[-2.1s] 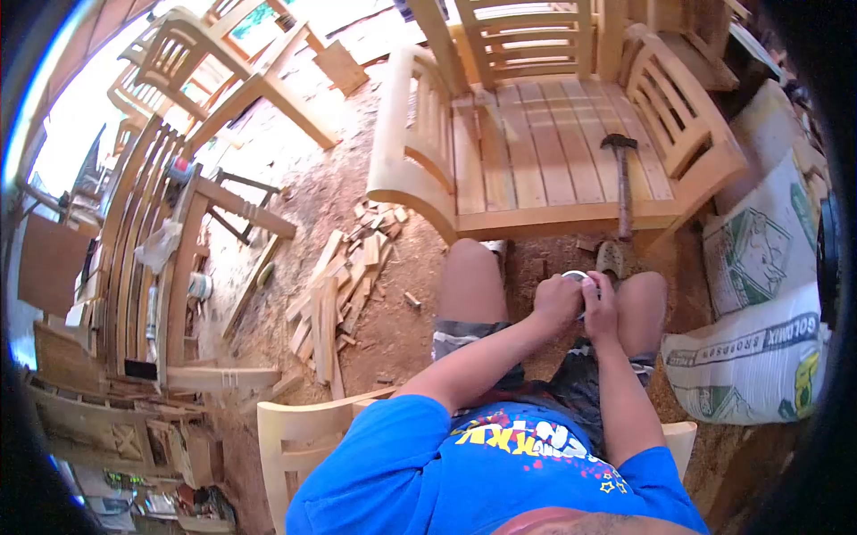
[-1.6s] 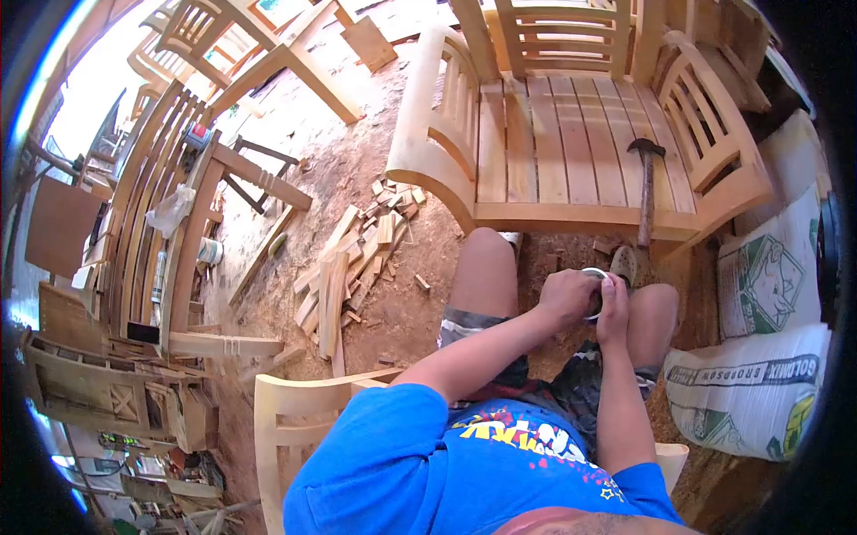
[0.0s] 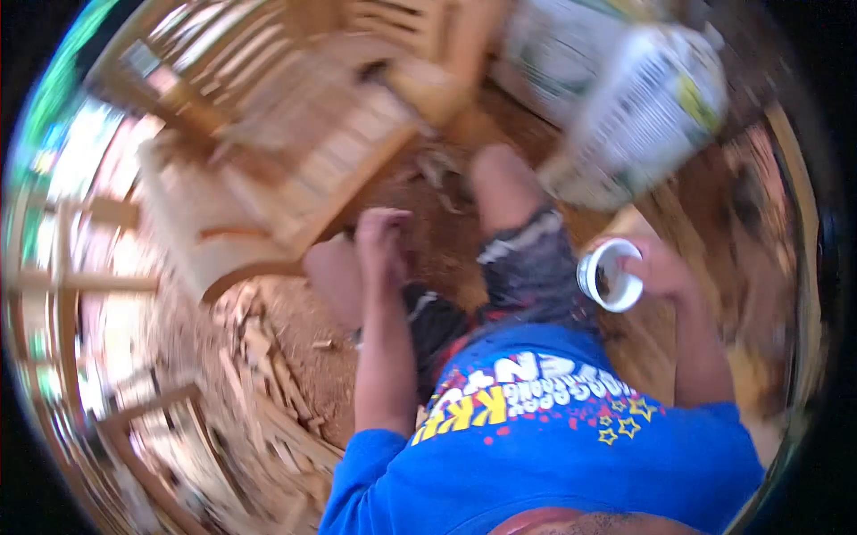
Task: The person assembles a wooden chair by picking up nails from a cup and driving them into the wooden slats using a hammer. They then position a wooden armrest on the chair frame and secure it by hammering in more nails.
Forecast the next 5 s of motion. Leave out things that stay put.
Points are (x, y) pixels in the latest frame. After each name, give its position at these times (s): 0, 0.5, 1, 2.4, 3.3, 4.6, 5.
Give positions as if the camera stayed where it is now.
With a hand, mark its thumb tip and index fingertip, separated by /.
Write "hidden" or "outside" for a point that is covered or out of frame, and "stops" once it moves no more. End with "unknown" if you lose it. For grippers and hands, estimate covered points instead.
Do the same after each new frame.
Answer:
white plastic cup: (612, 274) (633, 362) (618, 380) hidden hidden (623, 380) (623, 380)
small bunch of nails: (393, 214) (407, 213) (421, 214) (500, 270) (493, 265) hidden hidden
left hand: (385, 211)/(396, 214) (402, 200)/(403, 196) (421, 203)/(424, 201) (479, 231)/(491, 257) (458, 239)/(474, 238) (456, 224)/(469, 236) (453, 230)/(466, 239)
right hand: (619, 266)/(602, 248) (643, 353)/(625, 344) (622, 371)/(617, 365) (502, 274)/(498, 285) (522, 279)/(509, 282) (667, 262)/(665, 248) (664, 249)/(654, 258)

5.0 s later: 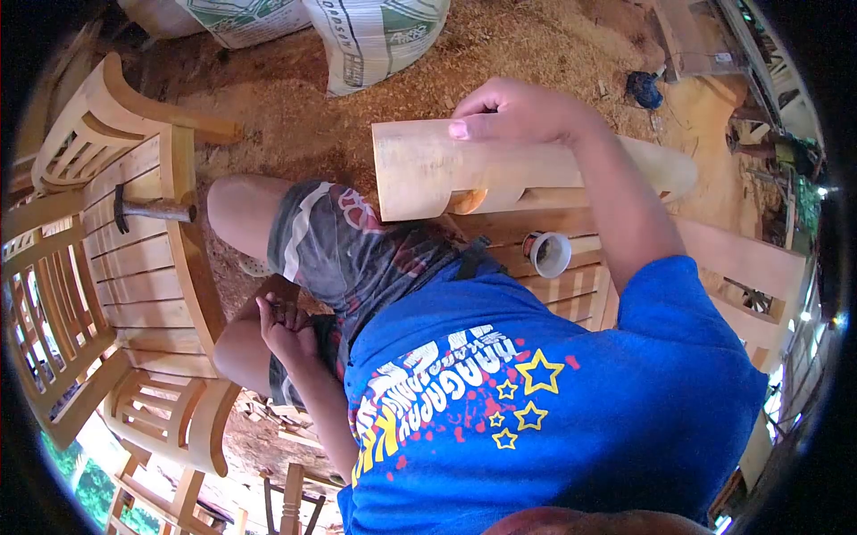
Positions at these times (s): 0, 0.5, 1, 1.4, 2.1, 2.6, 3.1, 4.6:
left hand: (256, 299)/(270, 295) (260, 295)/(275, 292) (263, 290)/(277, 287) (265, 286)/(280, 283) (263, 292)/(278, 288) (280, 285)/(289, 270) (288, 287)/(290, 269) (257, 231)/(279, 227)
right hand: (452, 138)/(461, 138) (463, 153)/(452, 134) (460, 203)/(473, 134) (460, 205)/(473, 135) (447, 124)/(461, 122) (492, 133)/(464, 131) (486, 135)/(466, 136) (483, 185)/(459, 141)

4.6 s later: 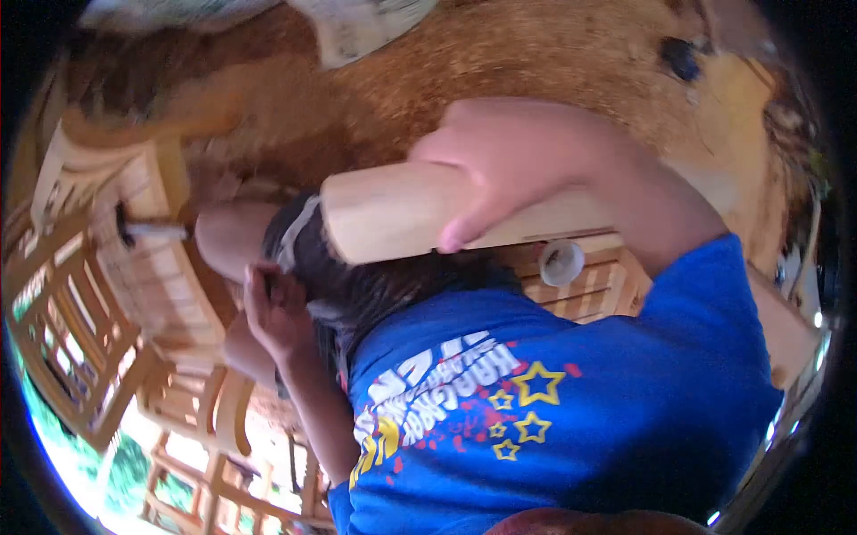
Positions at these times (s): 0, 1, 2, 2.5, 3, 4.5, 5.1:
wooden-handled claw hammer: (147, 229) (147, 229) (147, 229) (147, 229) (139, 220) (81, 224) (80, 218)
small bunch of nails: hidden hidden (242, 381) (157, 307) hidden (97, 250) (92, 231)
left hand: (241, 275)/(262, 268) (277, 360)/(320, 357) (236, 372)/(238, 364) (152, 312)/(159, 310) (102, 239)/(106, 240) (93, 246)/(96, 245) (90, 229)/(88, 227)
right hand: (467, 251)/(444, 177) (349, 398)/(351, 378) (240, 397)/(241, 382) (156, 271)/(143, 250) (150, 222)/(148, 203) (88, 240)/(89, 229) (86, 240)/(92, 231)

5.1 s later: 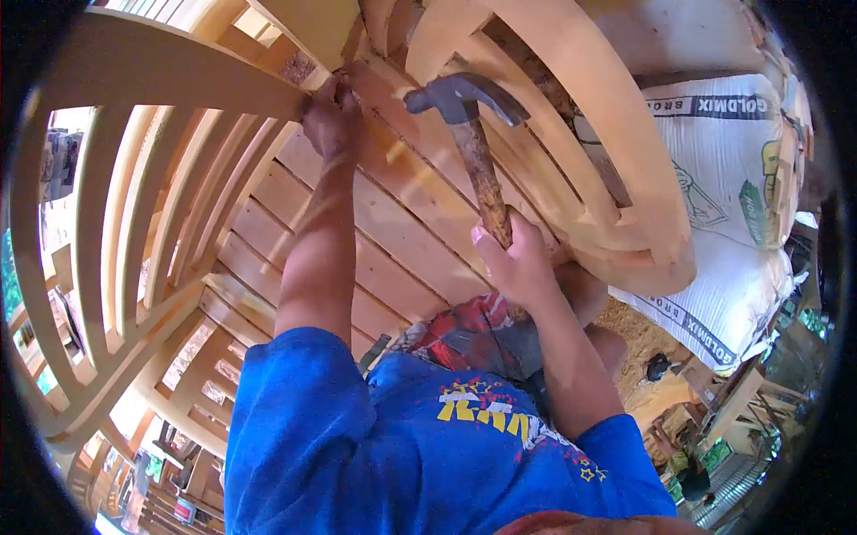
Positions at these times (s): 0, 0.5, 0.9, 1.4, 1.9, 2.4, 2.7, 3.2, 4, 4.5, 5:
wooden-handled claw hammer: (477, 158) (415, 104) (409, 94) (440, 100) (410, 85) (414, 87) (383, 107) (383, 116) (465, 129) (398, 112) (379, 113)
left hand: (346, 87)/(340, 73) (350, 86)/(344, 75) (351, 89)/(346, 76) (365, 120)/(349, 109) (373, 134)/(360, 133) (373, 131)/(361, 133) (371, 133)/(361, 135) (372, 136)/(361, 137) (369, 132)/(359, 134) (367, 135)/(356, 135) (369, 139)/(359, 140)
right hand: (475, 231)/(485, 230) (423, 163)/(441, 160) (411, 149)/(429, 150) (433, 181)/(453, 179) (400, 161)/(418, 160) (403, 161)/(425, 152) (393, 161)/(408, 160) (391, 170)/(404, 166) (389, 170)/(402, 168) (387, 175)/(396, 160) (394, 177)/(408, 168)

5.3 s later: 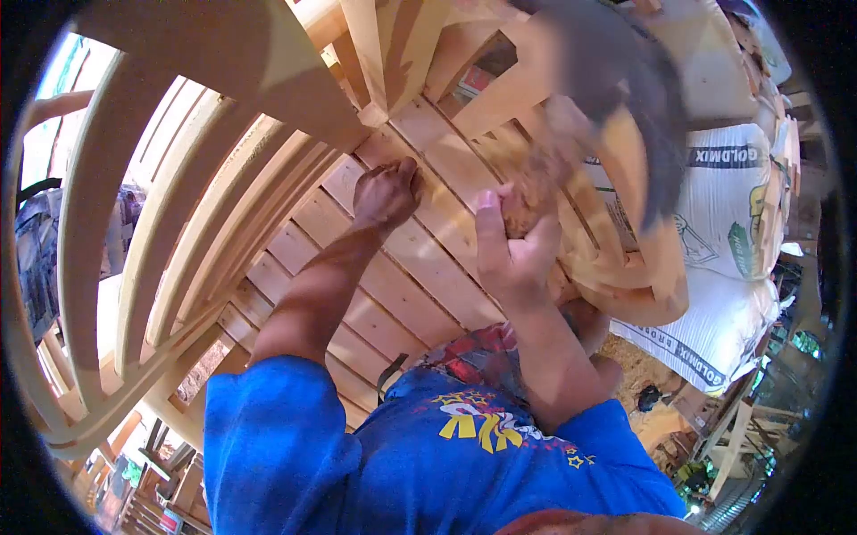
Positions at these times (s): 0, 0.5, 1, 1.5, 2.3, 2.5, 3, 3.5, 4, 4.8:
wooden-handled claw hammer: (569, 134) (523, 148) (492, 141) (464, 144) (514, 301) (530, 317) (527, 327) stops
left hand: (417, 175)/(407, 175) (418, 177)/(409, 174) (418, 177)/(409, 176) (420, 180)/(409, 175) (432, 148)/(417, 114) (409, 125)/(403, 103) (425, 133)/(415, 120) (465, 212)/(460, 208) (546, 286)/(544, 283) (588, 341)/(577, 357)
right hand: (480, 197)/(493, 194) (466, 207)/(480, 204) (455, 212)/(469, 205) (445, 212)/(458, 204) (519, 352)/(524, 342) (548, 370)/(555, 350) outside outside (689, 489)/(692, 484) (578, 364)/(580, 357)

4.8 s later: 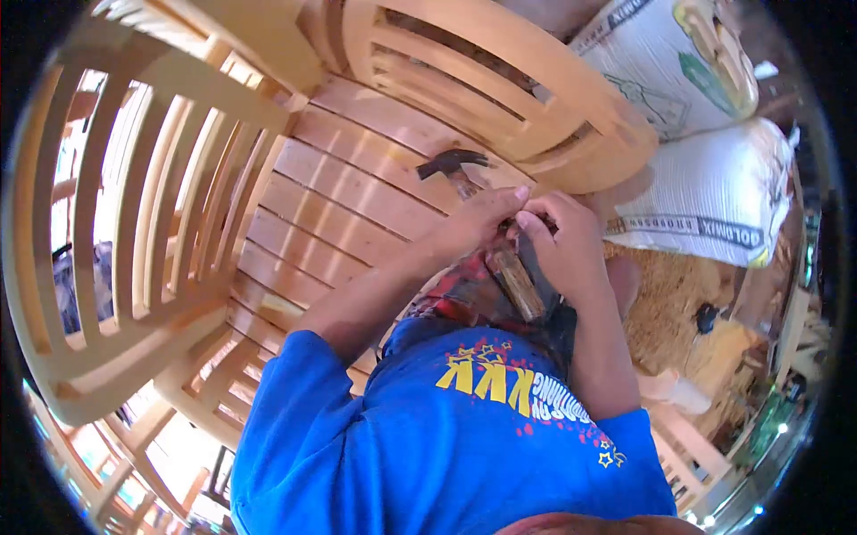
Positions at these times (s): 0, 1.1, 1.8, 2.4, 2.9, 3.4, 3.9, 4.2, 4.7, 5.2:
wooden-handled claw hammer: (486, 227) (472, 211) (450, 178) (342, 135) (322, 135) (335, 130) (320, 137) (308, 136) (321, 148) (325, 137)
small bunch of nails: (522, 207) (288, 147) (292, 141) (292, 137) (295, 140) (292, 154) (270, 173) stops
left hand: (521, 188)/(532, 221) (292, 139)/(286, 137) (291, 134)/(286, 130) (293, 137)/(289, 130) (294, 139)/(292, 133) (293, 148)/(290, 141) (282, 176)/(279, 168) (283, 175)/(282, 168) (285, 178)/(283, 169) (277, 170)/(276, 163)
right hand: (524, 219)/(527, 214) (462, 230)/(468, 218) (448, 201)/(448, 188) (364, 181)/(376, 171) (343, 175)/(352, 161) (358, 179)/(369, 165) (344, 173)/(350, 163) (330, 173)/(335, 162) (346, 177)/(356, 174) (345, 169)/(355, 164)

